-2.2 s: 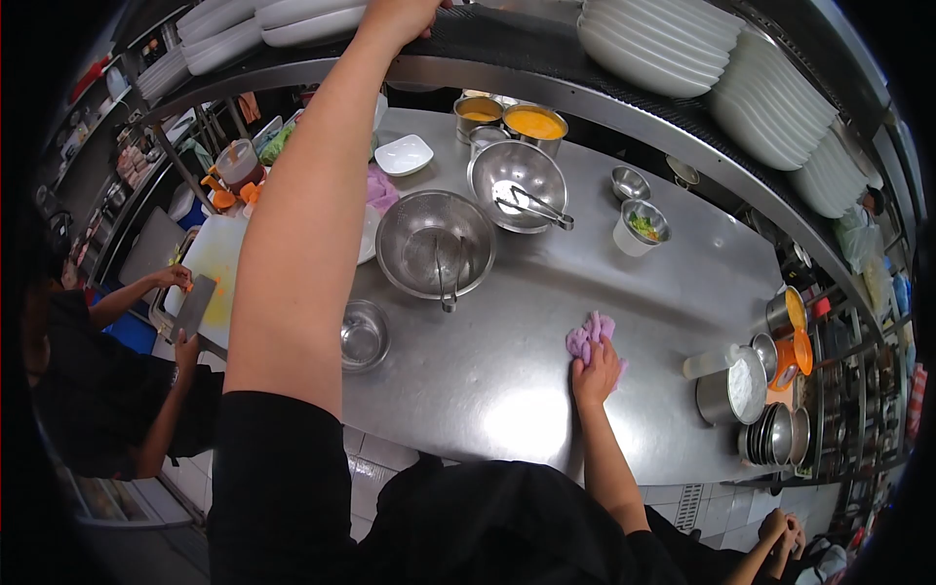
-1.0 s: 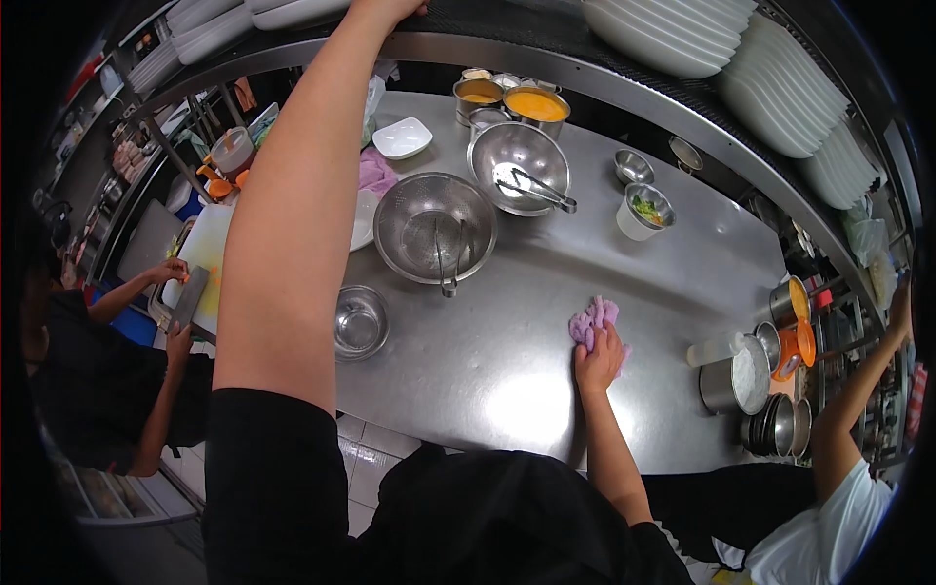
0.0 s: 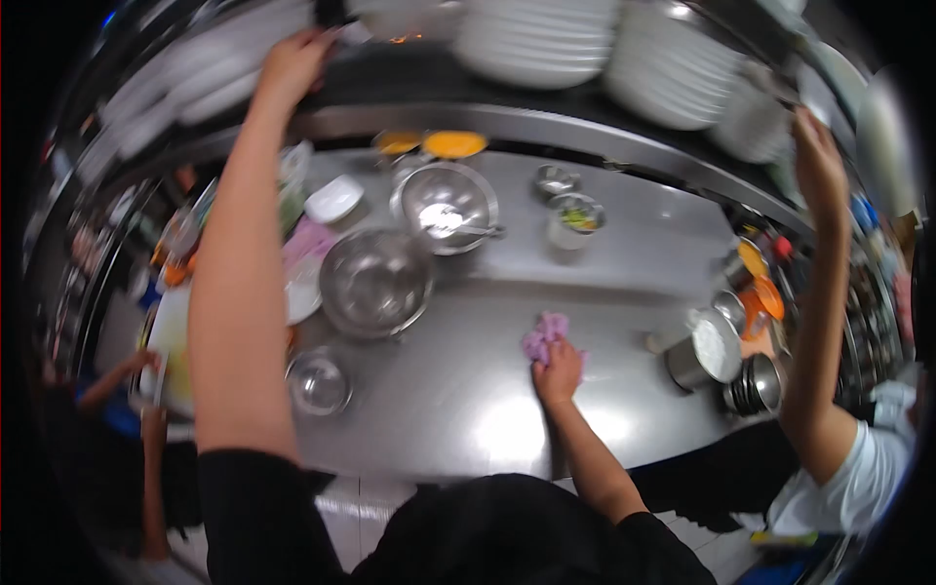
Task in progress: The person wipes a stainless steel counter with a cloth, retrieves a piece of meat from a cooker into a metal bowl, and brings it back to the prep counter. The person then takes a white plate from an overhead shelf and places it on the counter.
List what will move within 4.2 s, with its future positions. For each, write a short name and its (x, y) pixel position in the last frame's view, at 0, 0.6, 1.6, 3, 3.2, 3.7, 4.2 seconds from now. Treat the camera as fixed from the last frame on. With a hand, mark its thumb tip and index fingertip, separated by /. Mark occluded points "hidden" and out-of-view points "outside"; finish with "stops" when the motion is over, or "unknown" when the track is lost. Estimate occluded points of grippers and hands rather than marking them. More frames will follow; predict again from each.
purple wiping cloth: (548, 339) (583, 364) (532, 409) hidden hidden (209, 542) hidden
left hand: (336, 26)/(332, 47) (341, 55)/(324, 65) (420, 572)/(419, 572) outside outside outside unknown
right hand: (542, 358)/(549, 337) (547, 371)/(555, 352) (534, 381)/(533, 358) (269, 535)/(275, 534) (251, 536)/(256, 533) (213, 549)/(219, 547) (162, 538)/(167, 535)

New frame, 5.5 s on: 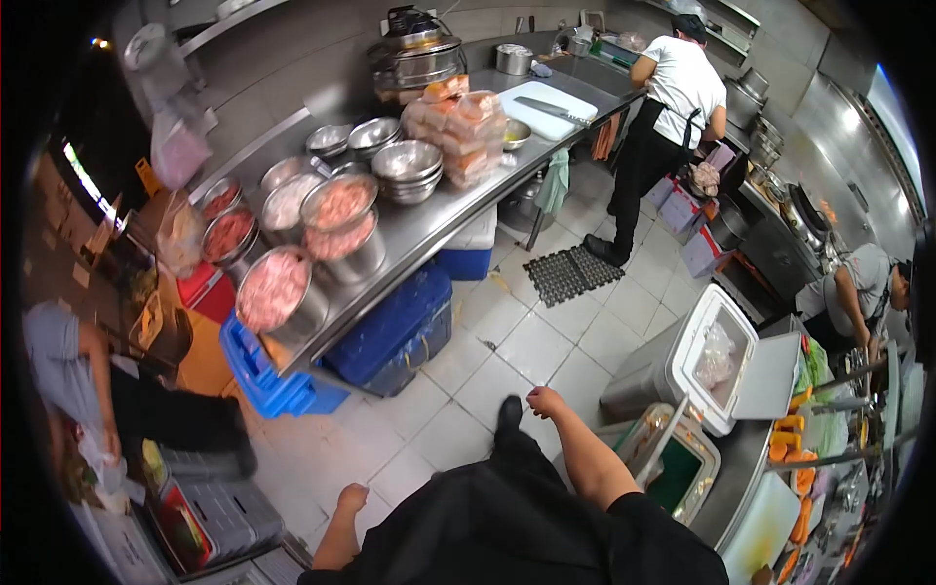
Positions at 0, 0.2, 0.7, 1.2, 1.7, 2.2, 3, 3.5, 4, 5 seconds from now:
black and steel cooker lid: (414, 35) (414, 35) (414, 35) (414, 35) (412, 41) (409, 37) (522, 56) (535, 64) (516, 53) (416, 37)
block of roast pork belly: hidden hidden hidden hidden hidden hidden (430, 21) (412, 54) (407, 18) (389, 159)
left hand: (367, 484)/(368, 489) (397, 434)/(396, 442) (430, 354)/(429, 361) (441, 277)/(441, 284) (459, 238)/(458, 247) (464, 239)/(464, 250) (420, 28)/(414, 29) (402, 57)/(408, 55) (401, 17)/(392, 21) (353, 169)/(357, 179)
right hand: (524, 397)/(526, 397) (525, 332)/(525, 333) (506, 107)/(501, 112) (489, 48)/(485, 52) (431, 5)/(433, 0) outside (540, 10)/(534, 11) (563, 23)/(555, 27) (550, 9)/(538, 10) outside/(419, 5)

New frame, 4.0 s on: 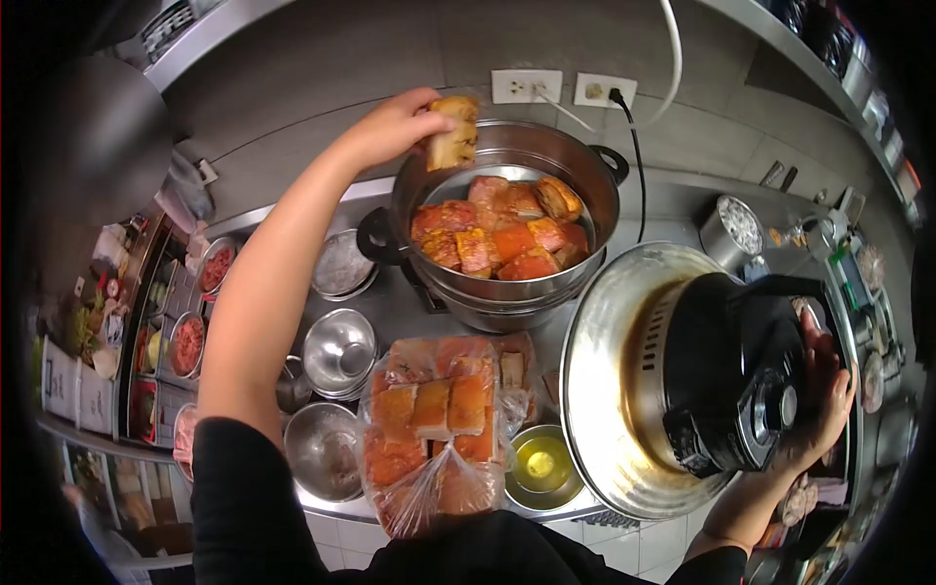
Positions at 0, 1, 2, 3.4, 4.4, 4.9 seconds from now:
black and steel cooker lid: (687, 377) (502, 174) (481, 181) (481, 181) hidden hidden
block of roast pork belly: (452, 133) (250, 491) (243, 510) outside outside outside
medium steel bowl: (339, 350) (339, 350) (339, 350) outside outside outside
left hand: (453, 114)/(447, 109) (216, 470)/(238, 459) (226, 496)/(240, 484) outside outside outside
right hand: (847, 378)/(826, 332) (511, 62)/(537, 82) (312, 311)/(319, 286) (214, 580)/(213, 571) outside outside

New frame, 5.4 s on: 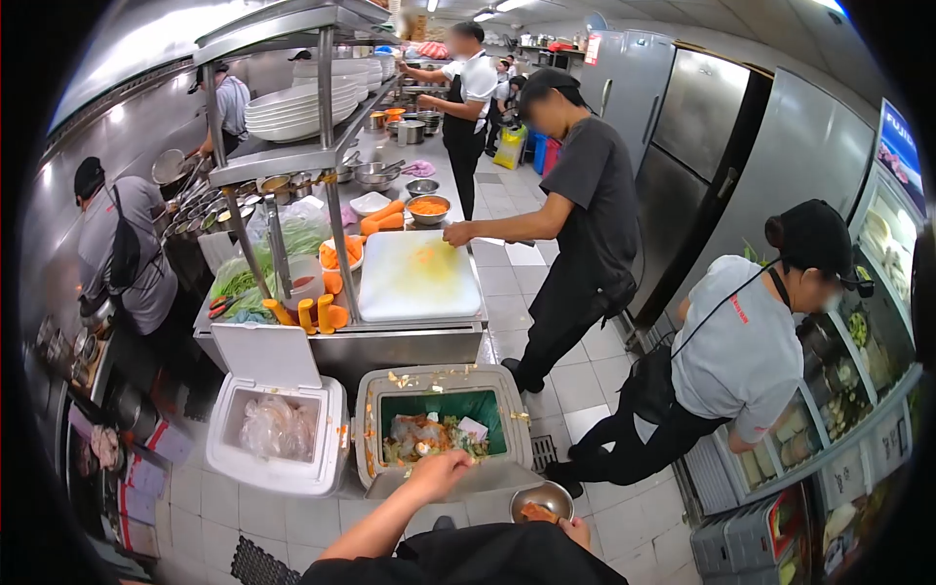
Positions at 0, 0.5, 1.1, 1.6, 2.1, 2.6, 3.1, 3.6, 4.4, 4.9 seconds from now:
block of roast pork belly: (540, 513) (557, 514) (641, 476) (683, 409) (693, 337) (660, 274) (617, 246) (574, 221) (495, 175) (447, 148)
medium steel bowl: (543, 506) (561, 507) (644, 471) (687, 406) (695, 334) (660, 272) (615, 243) (572, 218) (493, 172) (446, 145)
left hand: (467, 467)/(464, 461) (493, 466)/(492, 445) (604, 439)/(601, 423) (634, 380)/(628, 370) (675, 309)/(670, 304) (661, 264)/(651, 267) (616, 242)/(615, 247) (575, 216)/(576, 219) (481, 157)/(470, 160) (427, 161)/(419, 159)
right hand: (560, 516)/(560, 522) (579, 517)/(578, 522) (663, 479)/(659, 487) (703, 409)/(700, 413) (709, 336)/(705, 339) (673, 267)/(676, 272) (623, 231)/(626, 235) (579, 203)/(580, 207) (502, 163)/(501, 166) (454, 139)/(456, 140)

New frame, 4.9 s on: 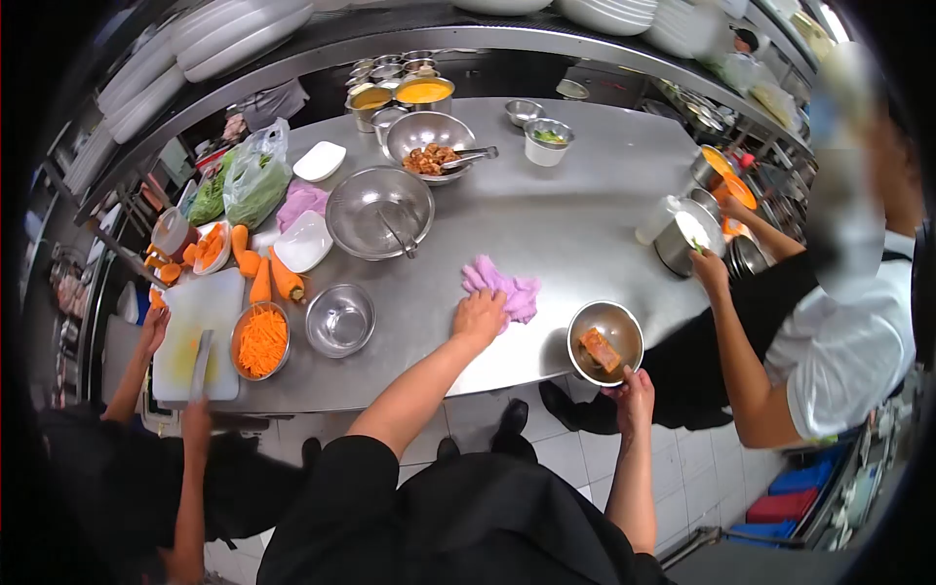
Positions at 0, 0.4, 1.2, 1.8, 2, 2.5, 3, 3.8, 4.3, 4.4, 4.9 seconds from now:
block of roast pork belly: (600, 350) (584, 285) stops
medium steel bowl: (604, 344) (586, 277) stops
metal tongs: (468, 155) (468, 155) (457, 150) (600, 130) (603, 173) (599, 217) (573, 172) (453, 153) stops
large steel mixing bowl: (431, 146) (431, 146) (432, 151) (512, 111) (537, 120) (511, 115) (483, 110) (440, 138) stops
small steel bowl with chopped vegetables: (548, 135) (548, 135) (548, 135) (548, 135) (548, 135) (548, 135) (548, 135) (552, 140) (536, 155) (532, 165) (390, 109)
left hand: (504, 310)/(500, 287) (485, 262)/(478, 256) (391, 140)/(385, 143) (464, 72)/(461, 73) (497, 79)/(493, 80) (506, 83)/(501, 83) (441, 77)/(435, 76) (546, 144)/(539, 132) (533, 164)/(526, 155) (528, 174)/(518, 165) (394, 121)/(375, 114)
right hand: (627, 360)/(625, 370) (645, 272)/(642, 277) (471, 129)/(476, 123) (623, 129)/(622, 132) (638, 180)/(634, 183) (636, 222)/(632, 223) (611, 177)/(610, 176) (561, 178)/(565, 171) (617, 313)/(615, 312) (610, 310)/(609, 310) (607, 310)/(605, 311)

